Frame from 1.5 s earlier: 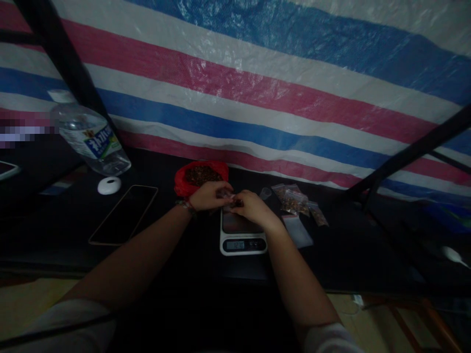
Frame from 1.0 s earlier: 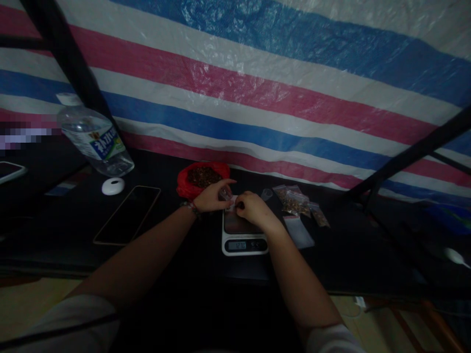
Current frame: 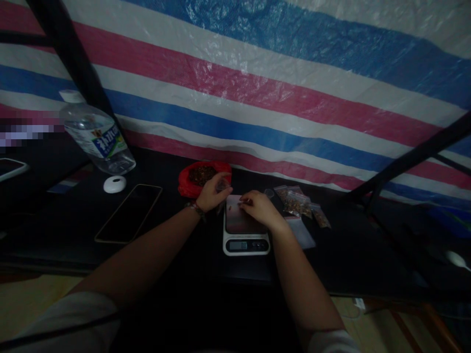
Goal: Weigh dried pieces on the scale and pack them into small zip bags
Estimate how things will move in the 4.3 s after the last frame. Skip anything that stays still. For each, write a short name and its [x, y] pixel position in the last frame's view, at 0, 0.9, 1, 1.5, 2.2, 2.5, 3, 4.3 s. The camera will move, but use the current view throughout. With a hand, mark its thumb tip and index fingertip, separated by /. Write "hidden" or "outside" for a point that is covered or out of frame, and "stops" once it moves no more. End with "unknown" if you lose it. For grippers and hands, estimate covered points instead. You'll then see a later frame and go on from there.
small clear zip bag of dried pieces: [223, 187] [233, 198] [235, 200] [242, 194] [246, 200] [246, 200] [247, 203] [245, 207]
left hand: [232, 189]/[231, 176] [241, 207]/[243, 184] [242, 209]/[246, 184] [244, 209]/[243, 177] [245, 206]/[246, 203] [246, 210]/[251, 195] [243, 202]/[246, 200] [240, 193]/[239, 194]
right hand: [244, 203]/[240, 200] [247, 194]/[241, 193] [243, 195]/[237, 194] [253, 195]/[249, 195] [251, 194]/[249, 193] [252, 193]/[250, 194] [249, 194]/[246, 194] [246, 195]/[246, 195]

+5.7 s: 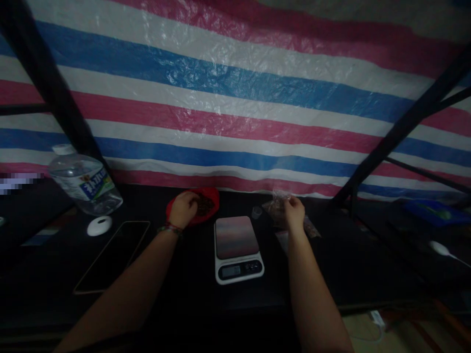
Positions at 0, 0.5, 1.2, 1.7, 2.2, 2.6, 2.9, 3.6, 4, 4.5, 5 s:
small clear plastic cup: [256, 212] [256, 211] [240, 213] [238, 216] [231, 222] [235, 216] [239, 215] [236, 216] [236, 218] [234, 219] [246, 208]
handful of brown dried pieces: hidden hidden hidden hidden [202, 212] [216, 202] [232, 207] [233, 215] [234, 217] [233, 218] [246, 206]
left hand: [195, 202]/[200, 199] [210, 208]/[212, 203] [207, 213]/[207, 214] [206, 209]/[205, 209] [205, 208]/[207, 207] [226, 204]/[226, 199] [238, 204]/[238, 199] [233, 216]/[234, 211] [233, 220]/[238, 213] [231, 214]/[239, 209] [232, 225]/[228, 222]
right hand: [286, 199]/[289, 196] [253, 215]/[252, 205] [238, 220]/[238, 206] [236, 223]/[232, 210] [232, 230]/[225, 215] [230, 223]/[231, 210] [230, 220]/[232, 210] [228, 224]/[230, 213] [228, 225]/[230, 214] [228, 228]/[227, 215] [243, 212]/[246, 199]

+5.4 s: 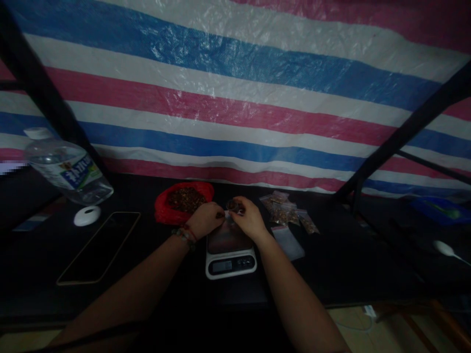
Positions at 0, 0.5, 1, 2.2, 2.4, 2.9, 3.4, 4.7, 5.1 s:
small clear plastic cup: [235, 207] [234, 209] [234, 207] [229, 217] [226, 220] stops
handful of brown dried pieces: [235, 205] [234, 207] [234, 206] [229, 215] [226, 218] stops
left hand: [222, 217]/[224, 219] [217, 207]/[220, 205] [217, 200]/[222, 197] [188, 190]/[192, 188] [182, 195]/[186, 195] [196, 191]/[193, 188] [196, 192]/[195, 187] [200, 205]/[200, 203] [196, 207]/[200, 206]
right hand: [232, 213]/[232, 201] [232, 215]/[230, 204] [231, 213]/[231, 202] [227, 221]/[226, 210] [227, 216]/[230, 202] [249, 197]/[248, 203] [248, 192]/[245, 197] stops

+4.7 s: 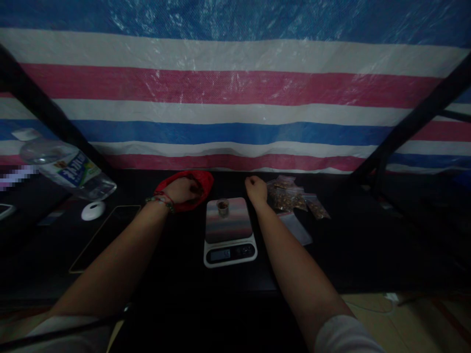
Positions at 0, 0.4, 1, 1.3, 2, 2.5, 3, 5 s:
left hand: [198, 195]/[199, 193] [194, 198]/[199, 196] [203, 192]/[208, 194] [222, 204]/[226, 208] [213, 194]/[217, 194] [202, 189]/[207, 193] [204, 195]/[207, 193] [201, 196]/[204, 194]

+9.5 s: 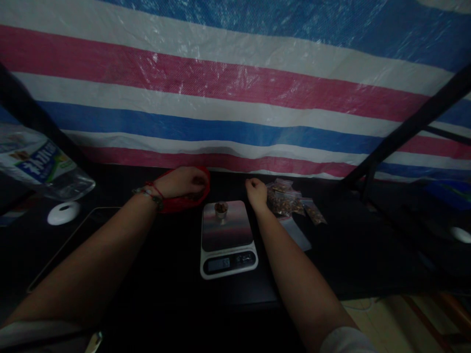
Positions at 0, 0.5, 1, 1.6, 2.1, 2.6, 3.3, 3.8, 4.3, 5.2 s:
left hand: [205, 189]/[208, 189] [224, 209]/[228, 211] [225, 210]/[230, 210] [209, 183]/[215, 183] [201, 196]/[205, 193] [199, 193]/[203, 195] [197, 192]/[201, 193] [222, 206]/[225, 206] [224, 213]/[228, 212] [197, 197]/[199, 192]

